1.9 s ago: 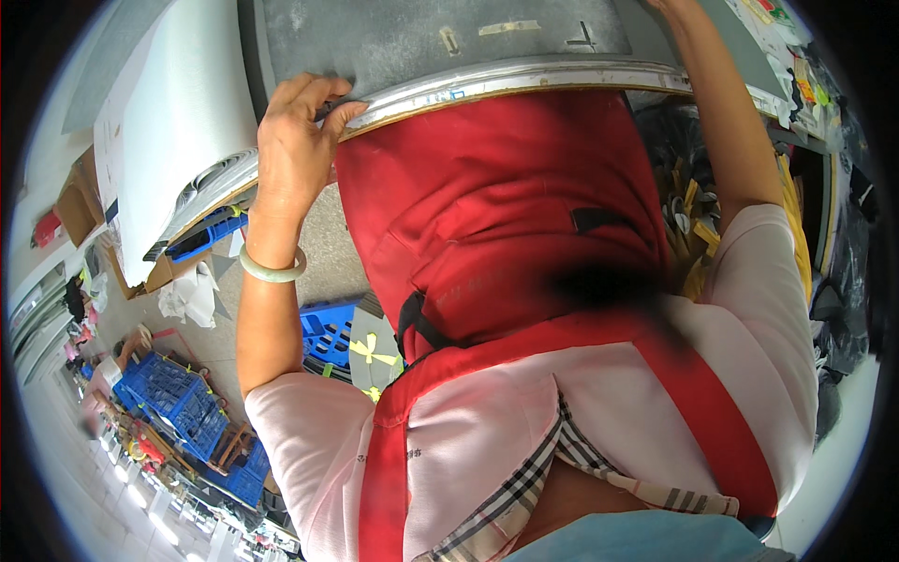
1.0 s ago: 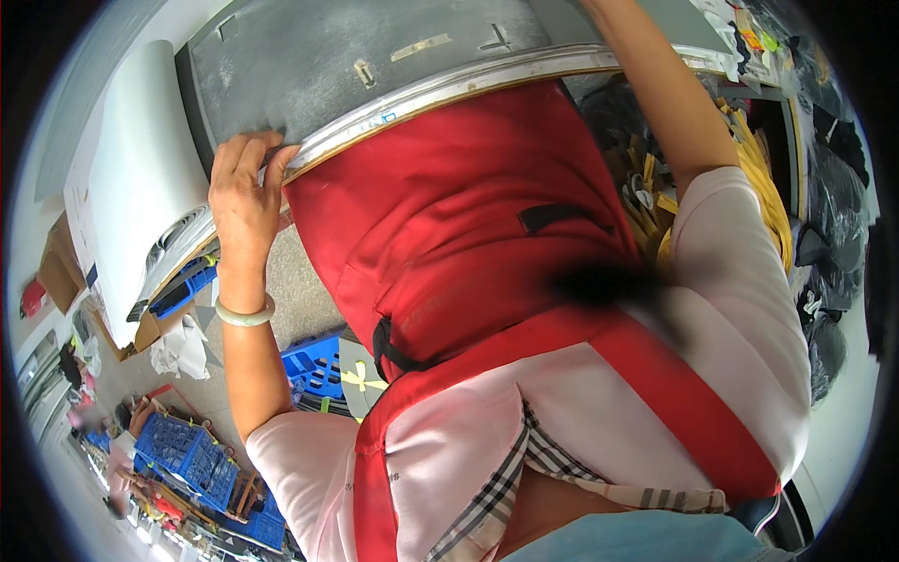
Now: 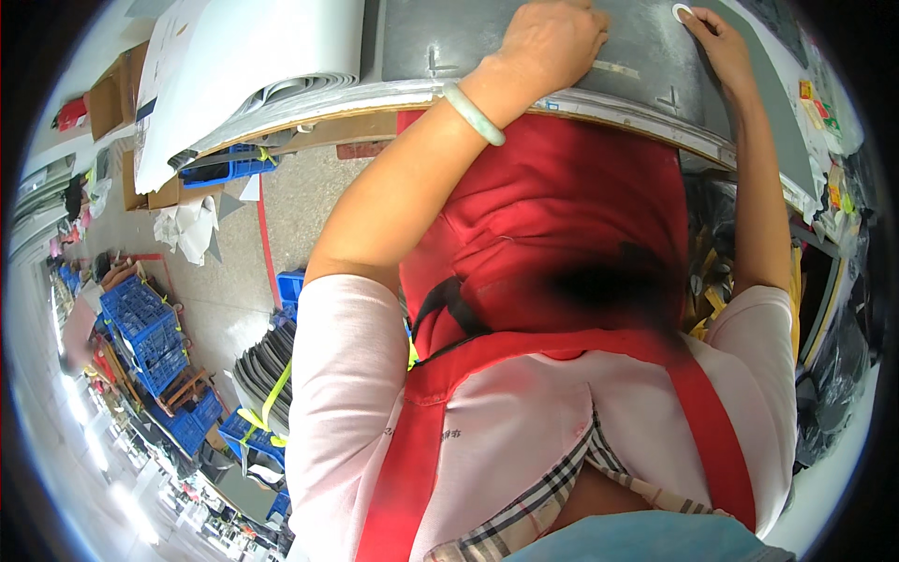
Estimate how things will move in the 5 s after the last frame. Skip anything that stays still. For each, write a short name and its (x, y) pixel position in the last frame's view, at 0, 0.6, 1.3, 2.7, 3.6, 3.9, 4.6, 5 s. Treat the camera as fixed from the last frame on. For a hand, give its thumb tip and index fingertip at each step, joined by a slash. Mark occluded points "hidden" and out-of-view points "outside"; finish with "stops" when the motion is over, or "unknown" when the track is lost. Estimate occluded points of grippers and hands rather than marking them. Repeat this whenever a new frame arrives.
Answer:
white tailor's chalk: (681, 13) (670, 96) (682, 108) outside outside outside (448, 75) (442, 57)
left hand: (605, 40)/(598, 33) (603, 33)/(607, 14) (601, 30)/(603, 12) (600, 40)/(609, 20) (615, 42)/(613, 22) (615, 45)/(611, 24) (621, 48)/(617, 23) (623, 54)/(612, 25)
right hand: (685, 17)/(687, 25) (675, 98)/(675, 96) (681, 99)/(684, 99) outside outside outside (451, 57)/(465, 58) (447, 59)/(459, 56)

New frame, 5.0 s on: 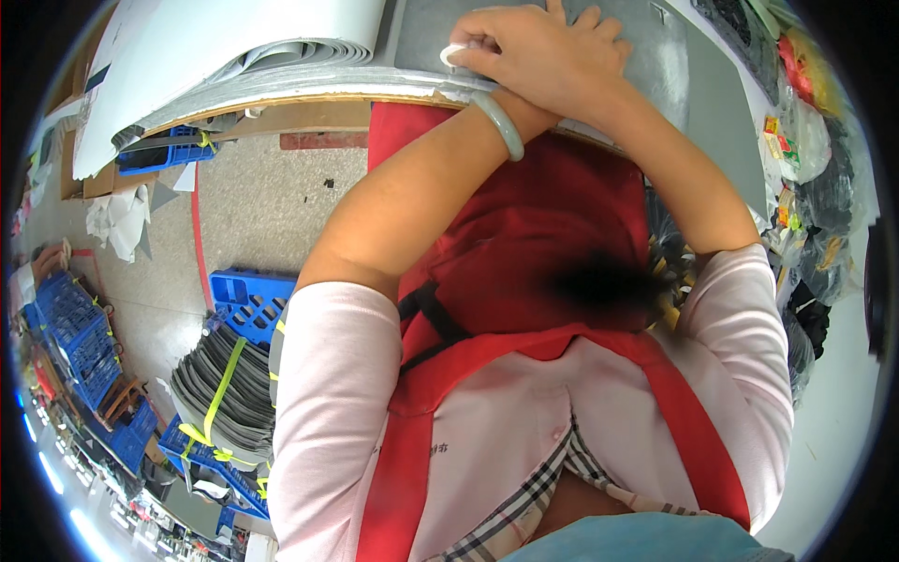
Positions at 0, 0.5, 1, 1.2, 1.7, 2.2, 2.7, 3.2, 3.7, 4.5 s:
grey slotted metal template: (576, 7) (576, 7) (546, 27) (599, 40) (597, 51) (641, 41) (621, 24) (631, 50) (568, 42) (561, 54)
white tailor's chalk: (449, 56) (671, 24) (674, 27) hidden hidden hidden (727, 92) (745, 115) hidden hidden
grey fabric sheet with white back: (716, 105) (716, 105) (716, 105) (716, 105) (558, 77) (503, 48) (451, 39) (274, 2) outside outside
left hand: (616, 79)/(609, 50) (614, 62)/(609, 45) (626, 97)/(637, 81) (589, 145)/(611, 131) (507, 75)/(516, 66) (674, 133)/(681, 130) outside (139, 73)/(140, 85) outside (465, 85)/(457, 57)
right hand: (457, 59)/(466, 58) (669, 26)/(670, 27) (674, 35)/(666, 31) (716, 38)/(701, 22) (716, 43)/(692, 24) (761, 67)/(740, 44) (727, 100)/(702, 80) (744, 116)/(723, 101) (678, 41)/(673, 42) (663, 29)/(664, 39)

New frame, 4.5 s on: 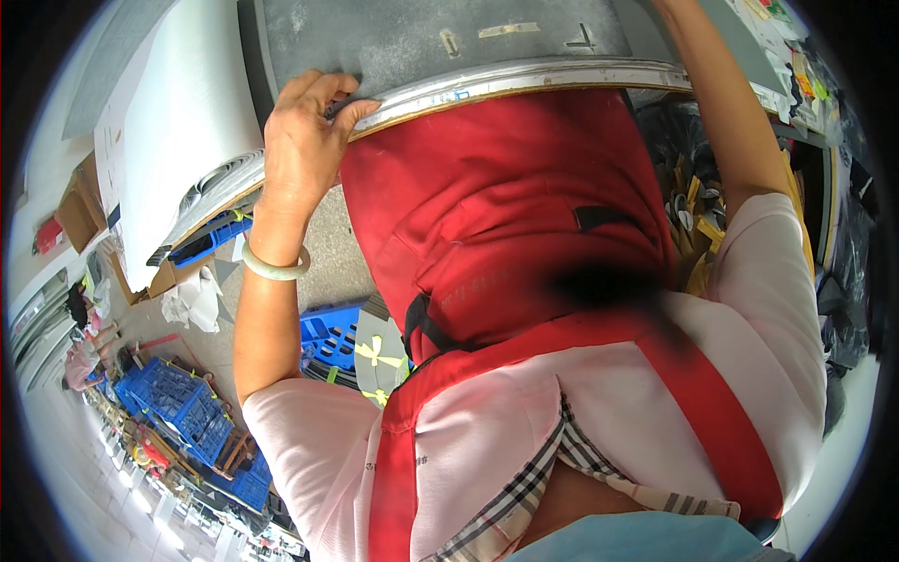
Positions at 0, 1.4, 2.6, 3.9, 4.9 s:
grey slotted metal template: (442, 22) (429, 16) (393, 7) stops
white tailor's chalk: hidden hidden (584, 36) outside outside
left hand: (368, 106)/(348, 87) (379, 92)/(360, 76) (493, 6)/outside (491, 10)/outside (509, 11)/outside
right hand: outside outside (584, 34)/(588, 32) outside outside

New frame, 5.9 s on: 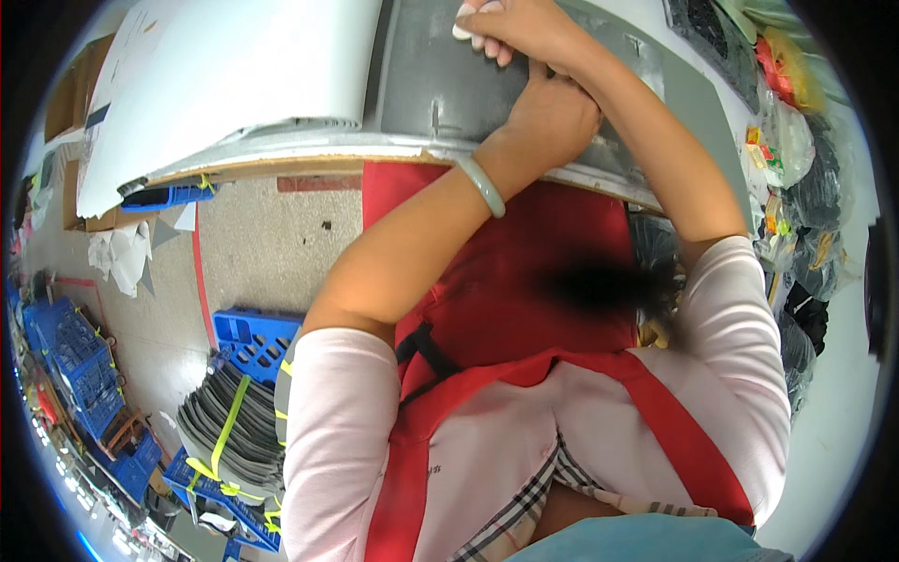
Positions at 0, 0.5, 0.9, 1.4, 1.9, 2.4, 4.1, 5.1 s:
grey slotted metal template: (506, 77) (506, 77) (506, 77) (506, 77) (554, 85) (570, 86) (741, 104) (671, 127)
white tailor's chalk: (461, 31) (437, 132) (440, 111) (660, 73) hidden hidden (793, 82) hidden
grey fabric sheet with white back: (695, 112) (695, 112) (695, 112) (695, 112) (695, 112) (560, 124) outside (269, 21)
thin white sheet: hidden hidden hidden hidden hidden hidden (533, 89) (564, 114)
left hand: (589, 117)/(586, 92) (594, 117)/(600, 89) (602, 116)/(597, 96) (583, 108)/(579, 87) (609, 185)/(632, 171) (521, 134)/(524, 120) unknown
right hand: (465, 19)/(469, 29) (443, 109)/(452, 104) (446, 108)/(457, 98) (656, 66)/(660, 64) (668, 54)/(655, 47) (676, 51)/(667, 44) (791, 92)/(772, 65) (757, 103)/(742, 77)

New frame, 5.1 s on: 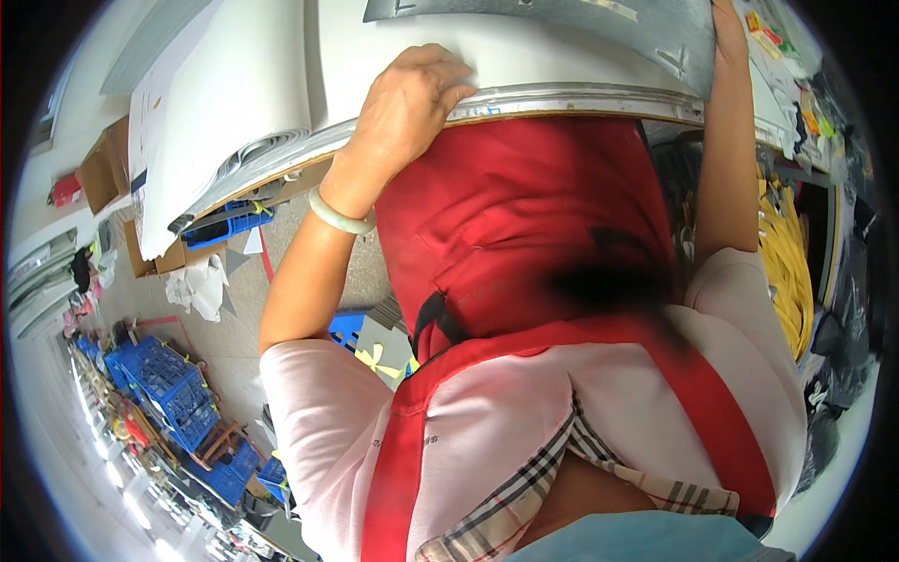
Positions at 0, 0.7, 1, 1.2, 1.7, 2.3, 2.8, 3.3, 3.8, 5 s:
grey slotted metal template: (576, 11) (564, 32) (565, 34) (559, 39) (613, 9) outside outside (572, 21) (549, 38) (532, 45)
thin white sheet: (520, 53) (519, 64) (519, 65) (520, 66) (418, 43) (343, 26) (238, 103) (245, 63) stops
left hand: (459, 89)/(458, 71) (467, 86)/(466, 74) (468, 84)/(466, 73) (468, 85)/(465, 82) (551, 57)/(570, 43) outside (148, 238)/(132, 260) (477, 97)/(474, 67) (465, 94)/(464, 77) (497, 81)/(487, 67)

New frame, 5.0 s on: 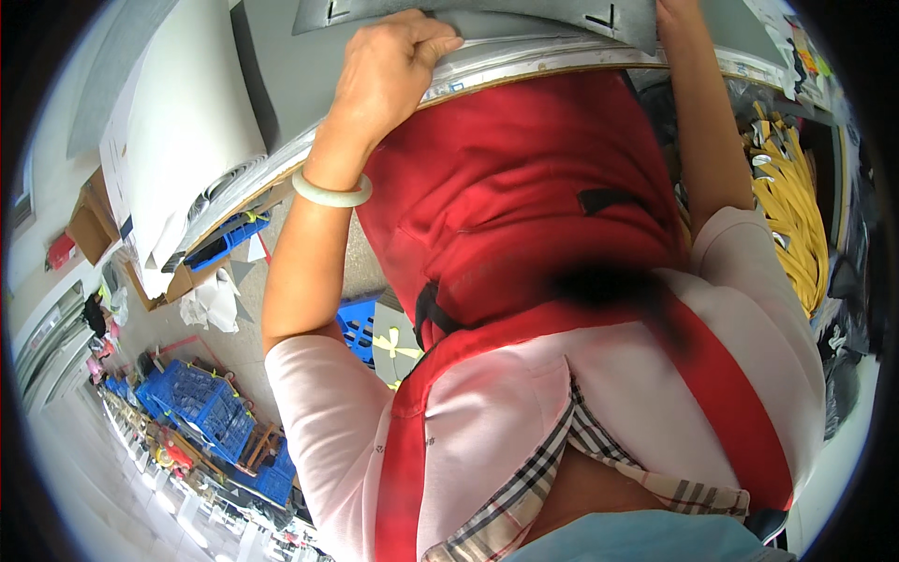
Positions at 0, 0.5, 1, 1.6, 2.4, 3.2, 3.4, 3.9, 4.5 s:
grey slotted metal template: (485, 6) (482, 2) (515, 9) (521, 1) (578, 6) (578, 4) (577, 3) (577, 1) (570, 9)
grey fabric sheet: (485, 25) (500, 27) (482, 34) (459, 36) (441, 49) (437, 48) (435, 51) (445, 48) (454, 45)
left hand: (455, 51)/(441, 37) (467, 30)/(449, 27) (420, 65)/(417, 50) (394, 80)/(392, 63) (377, 86)/(381, 74) (390, 77)/(392, 64) (393, 77)/(400, 60) (385, 80)/(404, 59) (394, 76)/(398, 56)

